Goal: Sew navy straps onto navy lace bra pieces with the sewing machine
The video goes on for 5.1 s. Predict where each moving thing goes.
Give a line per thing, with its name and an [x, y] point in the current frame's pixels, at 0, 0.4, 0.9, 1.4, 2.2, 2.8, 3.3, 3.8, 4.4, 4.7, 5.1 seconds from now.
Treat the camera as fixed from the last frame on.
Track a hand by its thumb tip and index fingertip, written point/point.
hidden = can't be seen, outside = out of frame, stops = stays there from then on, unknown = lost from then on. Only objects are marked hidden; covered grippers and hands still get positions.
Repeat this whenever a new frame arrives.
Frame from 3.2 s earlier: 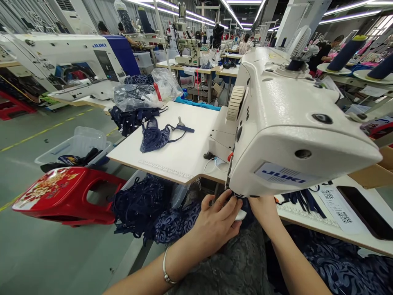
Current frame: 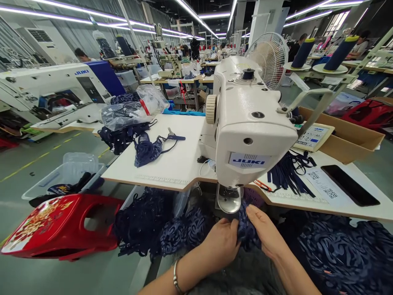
navy lace bra piece: [247, 228] [239, 231] [229, 226] [237, 220] [239, 214] stops
left hand: [235, 240]/[238, 231] [248, 251]/[235, 215] [219, 201]/[223, 197] [227, 209]/[235, 202] [226, 204]/[233, 194] [228, 205]/[233, 195] [228, 203]/[231, 194] [228, 203]/[231, 194] [229, 213]/[231, 197] [229, 213]/[234, 198] [230, 212]/[234, 196]
right hand: [245, 207]/[242, 220] [240, 213]/[234, 214] [236, 206]/[228, 197] [239, 191]/[241, 191] [240, 187]/[241, 186] [240, 187]/[241, 187] [238, 187]/[241, 190] [238, 187]/[242, 192] [239, 191]/[241, 192] [238, 190]/[239, 189] [239, 188]/[239, 186]

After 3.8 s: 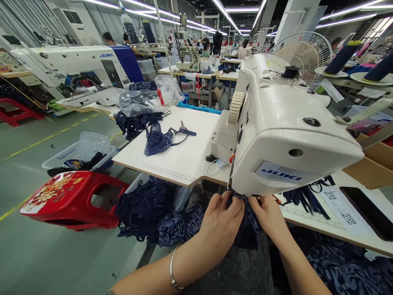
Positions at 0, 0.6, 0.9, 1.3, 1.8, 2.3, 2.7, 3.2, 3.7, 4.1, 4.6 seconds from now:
navy lace bra piece: [247, 226] [247, 223] [246, 224] [248, 224] [248, 225] [248, 224] [246, 223] [246, 222] [283, 252] [255, 258] [252, 247]
left hand: [237, 209]/[241, 200] [237, 221]/[240, 204] [236, 220]/[244, 205] [238, 219]/[243, 202] [239, 219]/[243, 201] [238, 218]/[243, 202] [230, 215]/[240, 200] [229, 215]/[241, 201] outside/[250, 223] [245, 216]/[246, 218] [248, 218]/[242, 206]
right hand: [249, 194]/[252, 200] [250, 198]/[250, 200] [249, 197]/[249, 196] [249, 195]/[249, 193] [249, 194]/[247, 190] [249, 194]/[247, 189] [250, 190]/[249, 191] [253, 203]/[243, 212] [298, 217]/[290, 219] [278, 199]/[271, 206] [281, 175]/[284, 182]

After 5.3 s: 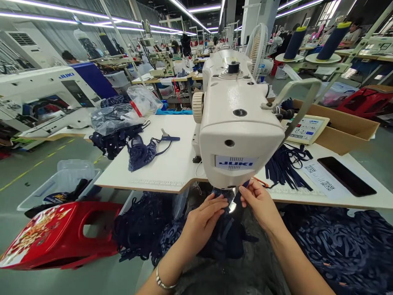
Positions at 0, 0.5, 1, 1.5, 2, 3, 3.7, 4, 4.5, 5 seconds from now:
navy lace bra piece: [226, 234] [225, 231] [216, 235] [218, 234] [220, 232] [231, 228] [227, 227] [229, 228] [232, 229] [232, 227]
short navy strap: [244, 186] [241, 189] [235, 192] [236, 192] [234, 191] hidden hidden hidden hidden hidden
left hand: [220, 210]/[229, 206] [221, 209]/[230, 206] [221, 210]/[231, 206] [220, 210]/[232, 207] [223, 211]/[233, 207] [227, 208]/[233, 197] [222, 204]/[229, 196] [224, 205]/[231, 197] [229, 206]/[231, 198] [229, 203]/[230, 196]
right hand: [239, 187]/[241, 190] [236, 194]/[236, 189] [233, 193]/[231, 180] [233, 194]/[232, 183] [234, 189]/[232, 180] [224, 177]/[222, 171] [227, 180]/[221, 171] [230, 181]/[222, 171] [230, 180]/[223, 172] [228, 177]/[222, 170]

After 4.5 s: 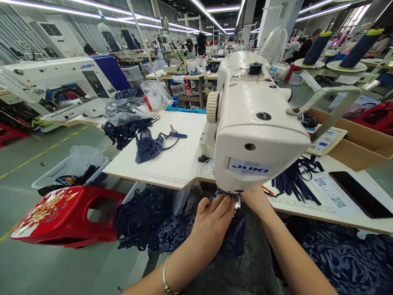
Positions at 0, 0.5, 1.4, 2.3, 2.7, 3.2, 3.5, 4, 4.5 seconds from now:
navy lace bra piece: [233, 233] [234, 232] [232, 236] [234, 232] [234, 232] [232, 229] [235, 238] [239, 258] [232, 233]
left hand: [232, 209]/[235, 201] [233, 207]/[234, 199] [232, 211]/[230, 199] [234, 211]/[235, 198] [233, 213]/[235, 199] [229, 207]/[231, 198] [230, 211]/[235, 199] [243, 252]/[234, 253] [225, 217]/[235, 207]
right hand: [235, 183]/[229, 174] [234, 180]/[228, 172] [232, 181]/[226, 174] [235, 181]/[229, 174] [234, 182]/[228, 178] [243, 183]/[239, 189] [237, 217]/[239, 224] [244, 244]/[244, 249] [236, 202]/[237, 199]

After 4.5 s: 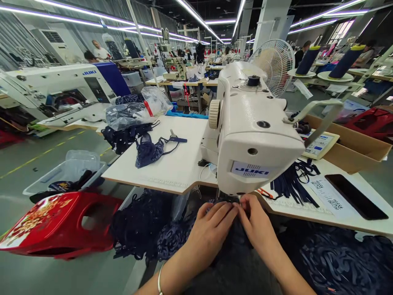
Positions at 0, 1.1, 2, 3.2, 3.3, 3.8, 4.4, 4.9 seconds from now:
navy lace bra piece: [235, 236] [241, 224] [250, 222] [210, 210] [205, 211] [206, 211] [201, 211] [199, 211]
left hand: [227, 220]/[236, 210] [234, 212]/[237, 200] [239, 216]/[235, 202] [197, 208]/[206, 191] [212, 217]/[227, 204] [215, 220]/[233, 208] [210, 220]/[230, 207] [213, 219]/[231, 206]
right hand: [237, 205]/[238, 202] [241, 194]/[242, 192] [269, 213]/[274, 218] [236, 199]/[240, 199] [236, 199]/[241, 200] [244, 203]/[240, 196] [240, 198]/[238, 206] [240, 200]/[238, 205]

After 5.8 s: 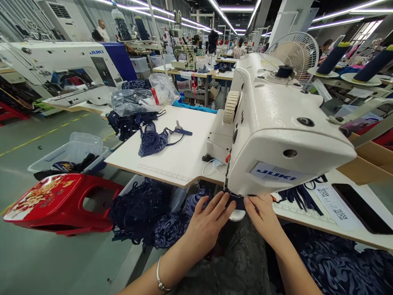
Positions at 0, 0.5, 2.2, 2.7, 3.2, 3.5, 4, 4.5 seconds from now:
navy lace bra piece: [201, 205] [202, 204] hidden hidden [250, 234] [237, 246] [242, 247] [246, 243]
long navy shoulder strap: hidden hidden hidden [144, 199] [200, 198] [238, 220] [240, 218] [244, 219]
left hand: [216, 215]/[234, 204] [214, 215]/[233, 203] [166, 218]/[161, 226] [144, 197]/[139, 199] [209, 197]/[207, 201] [238, 224]/[241, 229] [236, 232]/[238, 229] [239, 228]/[242, 222]

